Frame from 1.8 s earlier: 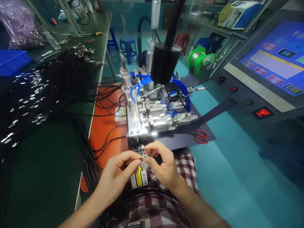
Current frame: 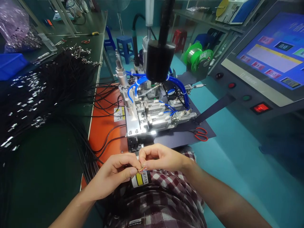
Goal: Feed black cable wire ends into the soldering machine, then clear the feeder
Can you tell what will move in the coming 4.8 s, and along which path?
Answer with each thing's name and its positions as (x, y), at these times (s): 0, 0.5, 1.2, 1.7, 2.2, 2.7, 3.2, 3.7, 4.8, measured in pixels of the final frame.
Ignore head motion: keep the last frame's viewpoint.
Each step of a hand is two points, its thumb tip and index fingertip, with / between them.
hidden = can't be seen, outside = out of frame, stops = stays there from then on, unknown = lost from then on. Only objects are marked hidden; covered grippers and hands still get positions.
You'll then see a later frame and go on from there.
black cable with colored wire ends: (141, 169) (141, 163) (140, 154) (139, 153) (139, 153) (138, 155) (138, 156) (140, 155) (141, 156)
left hand: (140, 168)/(141, 174) (143, 162)/(141, 169) (140, 157)/(140, 161) (139, 155)/(137, 158) (139, 157)/(137, 160) (138, 151)/(139, 153) (138, 153)/(139, 159) (140, 154)/(140, 159) (141, 157)/(142, 159)
right hand: (141, 165)/(145, 167) (143, 155)/(142, 158) (147, 155)/(139, 150) (148, 160)/(140, 156) (140, 154)/(142, 157) (138, 156)/(141, 160) (140, 159)/(142, 167) (142, 153)/(142, 155) (147, 159)/(143, 159)

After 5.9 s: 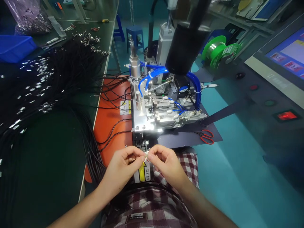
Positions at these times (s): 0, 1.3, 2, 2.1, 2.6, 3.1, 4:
black cable with colored wire ends: (146, 156) (147, 142) stops
left hand: (148, 157)/(147, 160) (138, 146)/(147, 142) stops
right hand: (147, 155)/(150, 159) (150, 139)/(152, 144) stops

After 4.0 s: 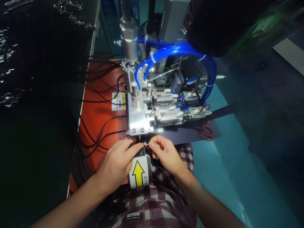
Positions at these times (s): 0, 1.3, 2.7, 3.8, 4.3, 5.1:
right hand: (148, 142)/(151, 148) (149, 141)/(148, 144) (147, 141)/(149, 146) (146, 143)/(146, 143) (149, 142)/(148, 147) (147, 140)/(148, 145)

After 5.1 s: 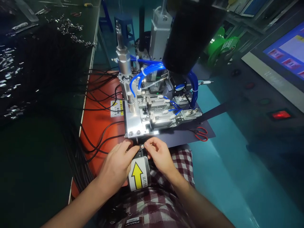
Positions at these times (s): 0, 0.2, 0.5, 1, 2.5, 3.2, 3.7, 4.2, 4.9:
left hand: (131, 152)/(139, 149) (132, 153)/(139, 148) (132, 156)/(139, 149) (131, 155)/(142, 147) (134, 154)/(142, 148) (112, 170)/(121, 154) (113, 171)/(120, 154) (101, 191)/(107, 199) (136, 179)/(140, 163)
right hand: (145, 142)/(146, 147) (144, 142)/(146, 146) (146, 140)/(146, 148) (145, 142)/(146, 148) (145, 142)/(147, 148) (144, 142)/(146, 148) (162, 141)/(157, 148) (166, 144)/(163, 153) (150, 168)/(149, 167)

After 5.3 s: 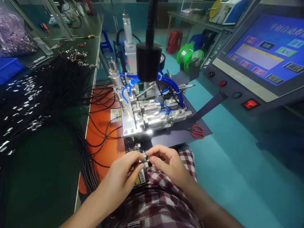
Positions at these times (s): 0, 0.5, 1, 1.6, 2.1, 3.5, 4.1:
black cable with colored wire ends: (142, 162) (143, 166) (142, 156) stops
left hand: (143, 165)/(145, 165) (144, 168)/(147, 171) (142, 158)/(144, 162) (140, 158)/(141, 162) (138, 157)/(141, 159) (140, 153)/(139, 155) (142, 156)/(141, 160)
right hand: (150, 157)/(147, 157) (143, 161)/(148, 165) (149, 153)/(148, 158) (146, 153)/(147, 157) (140, 157)/(142, 158) (143, 154)/(142, 154) (143, 154)/(145, 159)

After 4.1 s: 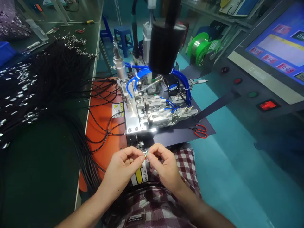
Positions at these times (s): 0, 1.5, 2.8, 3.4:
black cable with colored wire ends: (145, 156) (143, 157) (139, 161) (139, 160)
left hand: (147, 156)/(145, 159) (144, 155)/(142, 160) (139, 162)/(137, 162) (140, 162)/(140, 160)
right hand: (148, 153)/(149, 158) (144, 156)/(146, 159) (139, 160)/(144, 162) (139, 159)/(144, 163)

